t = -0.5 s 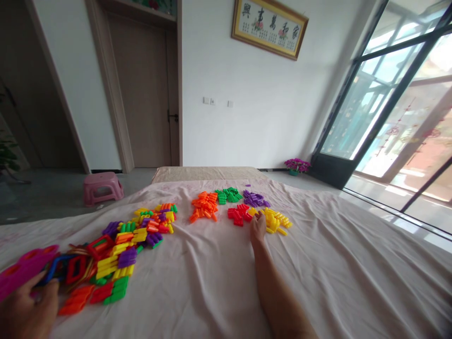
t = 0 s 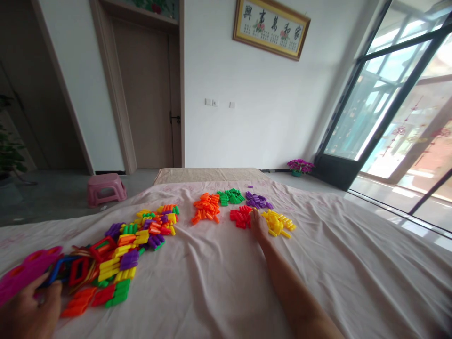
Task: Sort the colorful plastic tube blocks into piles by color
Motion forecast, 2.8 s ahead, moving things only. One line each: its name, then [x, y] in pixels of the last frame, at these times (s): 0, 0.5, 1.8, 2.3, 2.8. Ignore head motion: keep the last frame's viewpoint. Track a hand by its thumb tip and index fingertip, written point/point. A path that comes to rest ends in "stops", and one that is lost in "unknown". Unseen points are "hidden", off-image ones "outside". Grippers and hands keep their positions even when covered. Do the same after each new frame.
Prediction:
purple tube block: [155, 242] [155, 242] [176, 236] hidden hidden
right hand: [253, 214]/[252, 210] [249, 216]/[247, 210] [172, 242]/[172, 231] unknown

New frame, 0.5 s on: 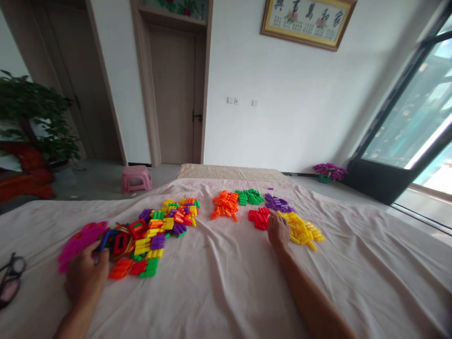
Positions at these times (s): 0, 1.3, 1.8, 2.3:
purple tube block: [179, 229] [196, 228] hidden hidden
right hand: [269, 218]/[267, 213] [194, 233]/[194, 223] unknown

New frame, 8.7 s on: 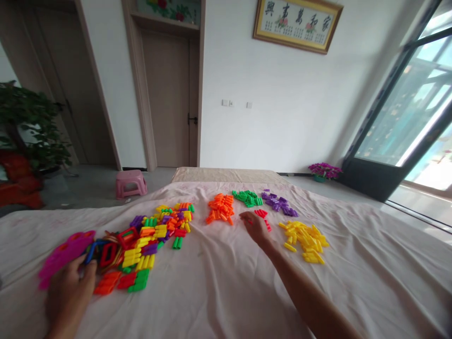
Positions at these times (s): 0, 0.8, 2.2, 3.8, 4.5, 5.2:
small red tube block: hidden [181, 237] [254, 217] hidden hidden hidden
right hand: [245, 221]/[239, 218] [183, 240]/[180, 239] [255, 219]/[256, 214] [227, 223]/[221, 214] [238, 217]/[241, 211] [199, 223]/[194, 213]

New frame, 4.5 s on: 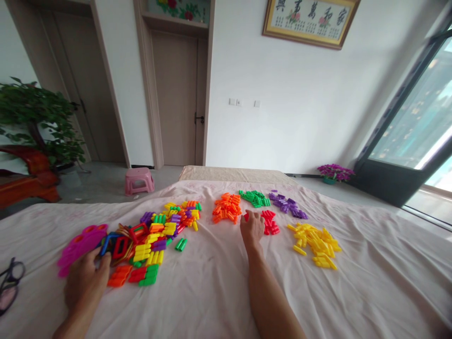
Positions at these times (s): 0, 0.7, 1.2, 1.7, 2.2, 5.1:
yellow tube block: [195, 226] [195, 226] [195, 225] [223, 212] [229, 218] hidden
right hand: [246, 217]/[248, 212] [206, 221]/[201, 211] [198, 219]/[195, 212] [225, 216]/[225, 209] [203, 228]/[195, 221] [315, 229]/[320, 226]

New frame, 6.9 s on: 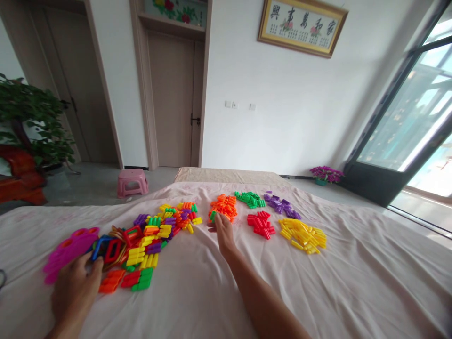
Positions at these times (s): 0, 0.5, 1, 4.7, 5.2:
right hand: [216, 216]/[212, 218] [247, 202]/[249, 201] [194, 241]/[187, 236] [243, 200]/[246, 200] [205, 230]/[203, 225]

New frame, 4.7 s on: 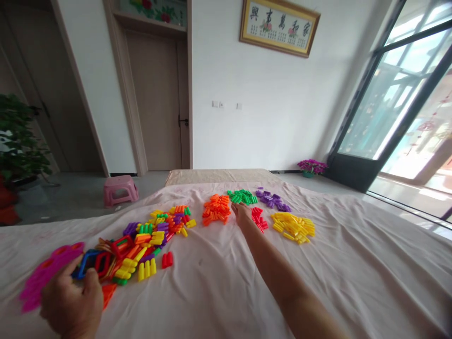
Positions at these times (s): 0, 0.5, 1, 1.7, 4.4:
red tube block: [167, 260] [167, 260] [168, 262] hidden [244, 231]
stack of square frame tiles: [95, 265] [94, 264] [96, 262] [87, 267] [68, 286]
left hand: [93, 265]/[83, 253] [93, 266]/[82, 255] [99, 264]/[88, 256] [85, 277]/[77, 259] [199, 216]/[193, 208]
right hand: [235, 199]/[238, 198] [199, 231]/[196, 227] [166, 273]/[172, 259] [226, 225]/[224, 218] [203, 240]/[198, 237]

